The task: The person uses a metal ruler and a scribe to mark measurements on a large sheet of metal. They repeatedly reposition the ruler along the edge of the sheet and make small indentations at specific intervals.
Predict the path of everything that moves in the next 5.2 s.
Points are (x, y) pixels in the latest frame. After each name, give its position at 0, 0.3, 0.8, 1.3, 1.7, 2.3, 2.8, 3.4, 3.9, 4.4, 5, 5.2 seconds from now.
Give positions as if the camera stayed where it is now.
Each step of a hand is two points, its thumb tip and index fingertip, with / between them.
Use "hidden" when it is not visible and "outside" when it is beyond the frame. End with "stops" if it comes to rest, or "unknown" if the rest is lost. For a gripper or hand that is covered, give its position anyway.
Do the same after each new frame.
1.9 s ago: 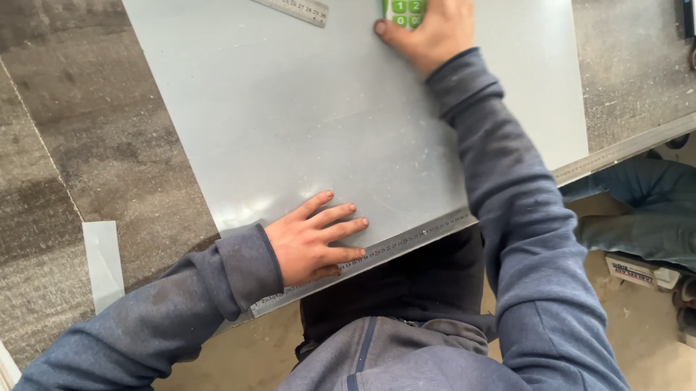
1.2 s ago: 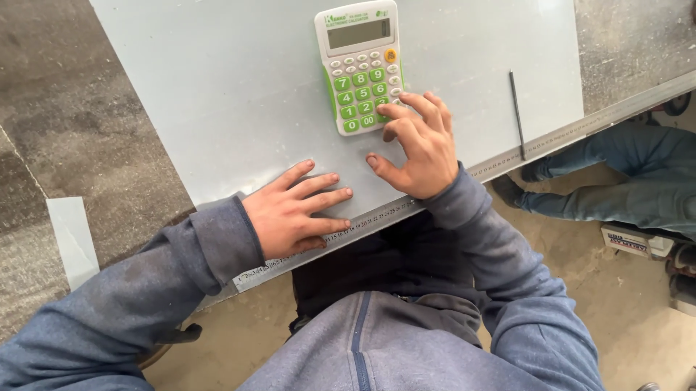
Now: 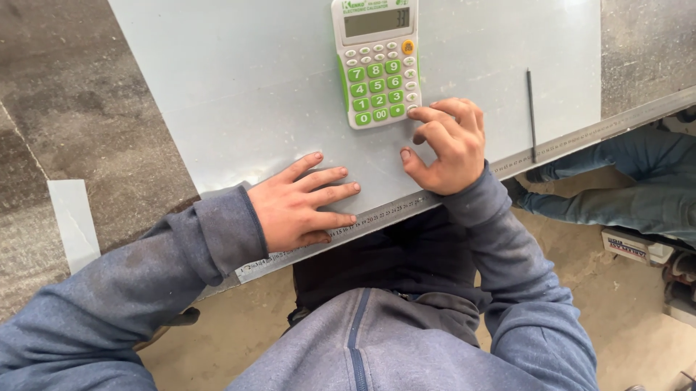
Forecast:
thin metal scribe: (532, 115) (532, 115) (532, 115) (532, 115) (532, 115) (610, 145) (609, 242) (532, 221) (559, 223) (557, 214) (371, 240) (363, 239)
left hand: (321, 242)/(352, 219) (322, 243)/(352, 219) (319, 243)/(351, 219) (327, 245)/(355, 220) (331, 247)/(360, 223) (325, 251)/(350, 230) (321, 248)/(347, 230) (330, 256)/(346, 238) (328, 263)/(347, 244) (319, 264)/(348, 239) (307, 247)/(354, 219) (308, 242)/(351, 216)
right hand: (412, 147)/(424, 141) (410, 145)/(422, 139) (415, 145)/(430, 152) (512, 122)/(517, 112) (412, 150)/(428, 143) (517, 146)/(530, 143) (443, 198)/(440, 187) (410, 191)/(387, 205) (431, 196)/(388, 199) (419, 204)/(395, 201) (384, 214)/(382, 209) (371, 231)/(370, 224)

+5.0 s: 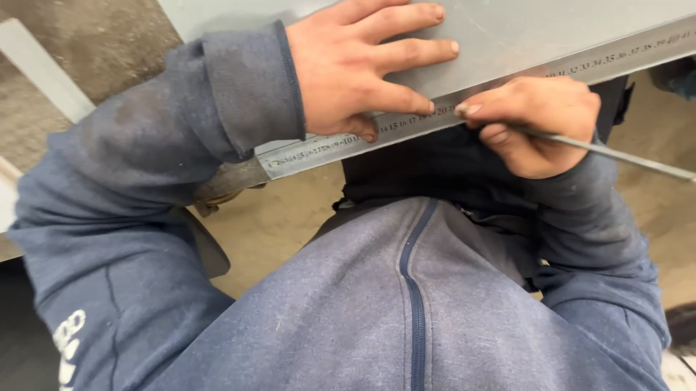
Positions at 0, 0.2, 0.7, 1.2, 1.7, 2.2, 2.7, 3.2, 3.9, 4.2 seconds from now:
thin metal scribe: (576, 144) (540, 144) (455, 165) (483, 169) (450, 162) (422, 148) (433, 149) (616, 144) stops
left hand: (355, 138)/(431, 106) (357, 132)/(427, 101) (356, 130)/(421, 105) (363, 131)/(425, 104) (363, 126)/(424, 101) (370, 130)/(425, 102) (348, 141)/(426, 101) (357, 137)/(432, 92) stops
right hand: (483, 104)/(482, 95) (452, 129)/(455, 117) (419, 135)/(448, 139) (421, 138)/(449, 143) (421, 140)/(449, 149) (412, 136)/(442, 148) (417, 145)/(447, 152) (618, 165)/(602, 139) (545, 167)/(549, 160) (542, 149)/(574, 140)

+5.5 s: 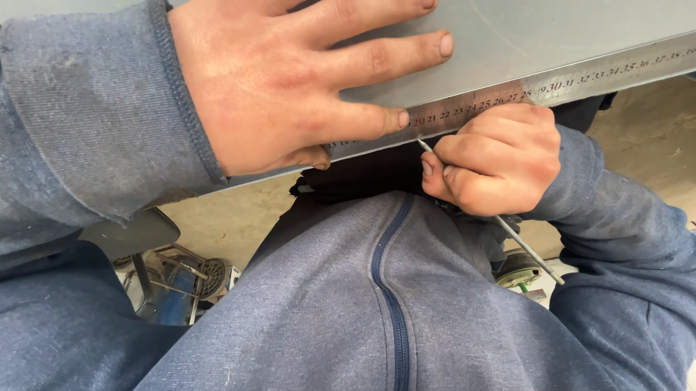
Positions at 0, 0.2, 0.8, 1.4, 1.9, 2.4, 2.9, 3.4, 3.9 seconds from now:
thin metal scribe: (492, 212) (489, 211) (497, 215) (506, 213) (500, 217) (516, 216) (499, 215) (565, 187) (588, 87)
left hand: (302, 158)/(407, 106) (305, 164)/(403, 109) (310, 157)/(403, 110) (305, 159)/(407, 113) (300, 160)/(400, 114) (305, 162)/(395, 117) (299, 163)/(398, 117) (335, 144)/(396, 116) (304, 186)/(394, 148)
right hand: (419, 151)/(464, 171) (418, 152)/(463, 170) (418, 154)/(467, 174) (421, 154)/(471, 174) (417, 153)/(467, 174) (423, 166)/(473, 177) (421, 160)/(468, 178) (443, 167)/(491, 166) (505, 41)/outside

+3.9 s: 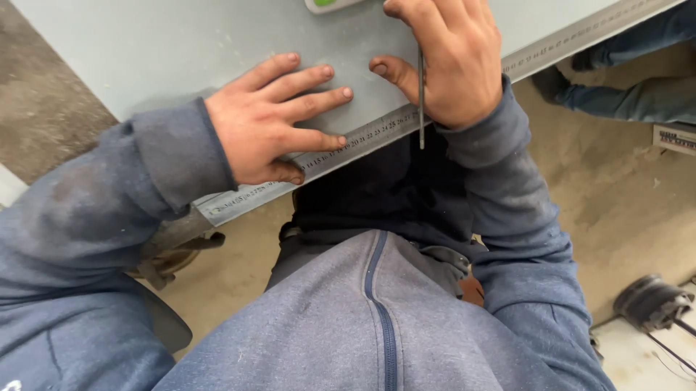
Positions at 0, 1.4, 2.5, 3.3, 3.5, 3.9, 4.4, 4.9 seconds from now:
thin metal scribe: (421, 76) (421, 164) (378, 189) (385, 195) (385, 193) (400, 169) (358, 69) (456, 98)
left hand: (290, 177)/(341, 140) (290, 161)/(325, 129) (303, 141)/(311, 128) (301, 145)/(316, 131) (308, 150)/(321, 132) (294, 165)/(330, 135) (290, 172)/(332, 137) (290, 174)/(339, 138)
right hand: (373, 62)/(399, 15) (374, 151)/(377, 137) (338, 162)/(362, 169) (337, 165)/(365, 167) (338, 163)/(367, 168) (346, 163)/(365, 164) (320, 45)/(325, 25) (413, 65)/(400, 54)

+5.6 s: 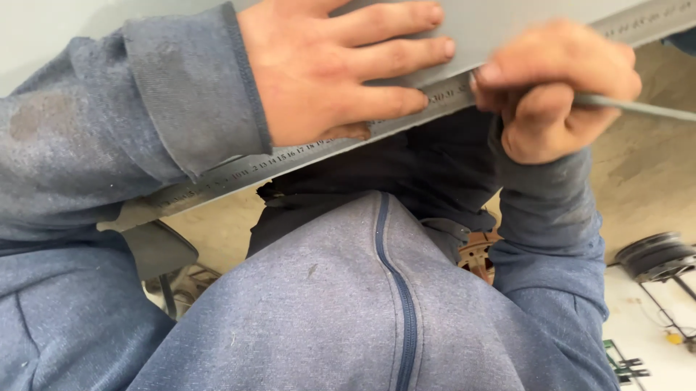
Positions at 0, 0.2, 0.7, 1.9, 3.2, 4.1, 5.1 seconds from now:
thin metal scribe: (598, 101) (539, 195) (493, 184) (448, 197) (466, 190) (555, 166) (660, 192)
left hand: (352, 133)/(406, 96) (366, 120)/(391, 93) (368, 126)/(398, 91) (375, 118)/(410, 82) (363, 125)/(409, 102) (359, 125)/(416, 99) (357, 149)/(431, 122)
right hand: (540, 110)/(487, 64) (437, 178)/(450, 139) (413, 147)/(427, 142) (387, 139)/(417, 152) (401, 129)/(435, 148) (444, 145)/(473, 138) (544, 120)/(576, 71)

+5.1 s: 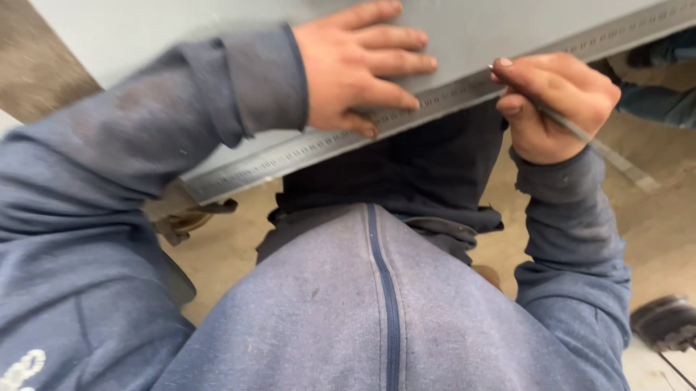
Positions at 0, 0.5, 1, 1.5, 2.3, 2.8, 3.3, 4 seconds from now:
thin metal scribe: (573, 128) (484, 148) (484, 152) (467, 153) (454, 159) (452, 160) (450, 159) (462, 155)
left hand: (361, 140)/(414, 110) (365, 134)/(404, 109) (365, 125)/(409, 101) (373, 132)/(397, 106) (362, 134)/(391, 105) (374, 119)/(391, 105) (379, 124)/(396, 107) (364, 137)/(397, 107)
right hand: (489, 95)/(501, 61) (421, 120)/(441, 118) (414, 137)/(436, 124) (400, 143)/(419, 132) (401, 142)/(417, 138) (400, 143)/(418, 140) (399, 143)/(417, 141) (400, 140)/(426, 139)

